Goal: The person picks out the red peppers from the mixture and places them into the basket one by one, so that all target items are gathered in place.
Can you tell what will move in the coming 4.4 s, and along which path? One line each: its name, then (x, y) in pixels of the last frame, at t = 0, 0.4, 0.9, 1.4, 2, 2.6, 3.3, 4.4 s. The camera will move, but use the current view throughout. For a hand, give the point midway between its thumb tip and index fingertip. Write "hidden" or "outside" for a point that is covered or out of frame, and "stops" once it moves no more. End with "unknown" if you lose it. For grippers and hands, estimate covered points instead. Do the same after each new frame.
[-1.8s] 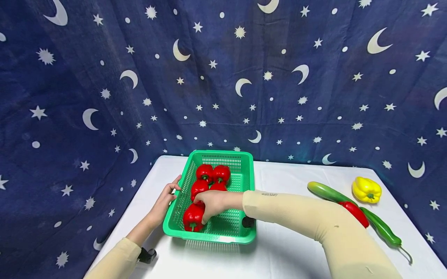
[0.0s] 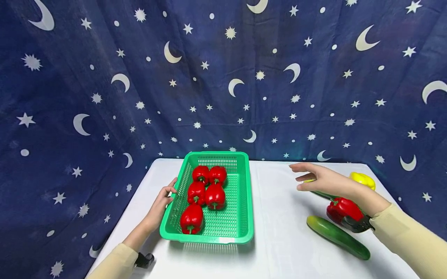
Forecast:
red bell pepper: (345, 213) (345, 213) (345, 213) (342, 211) (319, 203) (287, 197) (281, 195) (282, 195)
right hand: (297, 178) (321, 186) (350, 197) (346, 204) (321, 197) (287, 193) (281, 190) (284, 192)

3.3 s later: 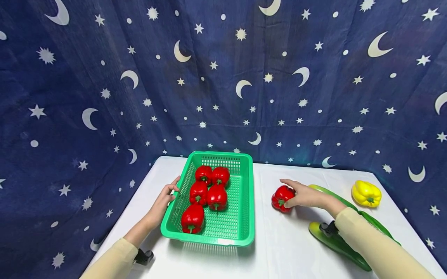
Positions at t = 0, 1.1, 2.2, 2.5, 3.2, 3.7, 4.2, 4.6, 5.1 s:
red bell pepper: (284, 199) (285, 200) (285, 190) (284, 185) (262, 177) (251, 179) (242, 181) (235, 187) (227, 199)
right hand: (284, 195) (287, 197) (287, 187) (286, 181) (264, 172) (252, 174) (243, 177) (234, 183) (227, 196)

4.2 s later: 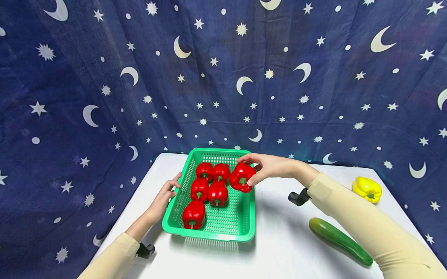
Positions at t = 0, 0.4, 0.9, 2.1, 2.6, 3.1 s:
red bell pepper: (243, 177) (235, 183) (227, 196) (226, 217) stops
right hand: (244, 173) (235, 179) (227, 192) (223, 218) (222, 220) (229, 216)

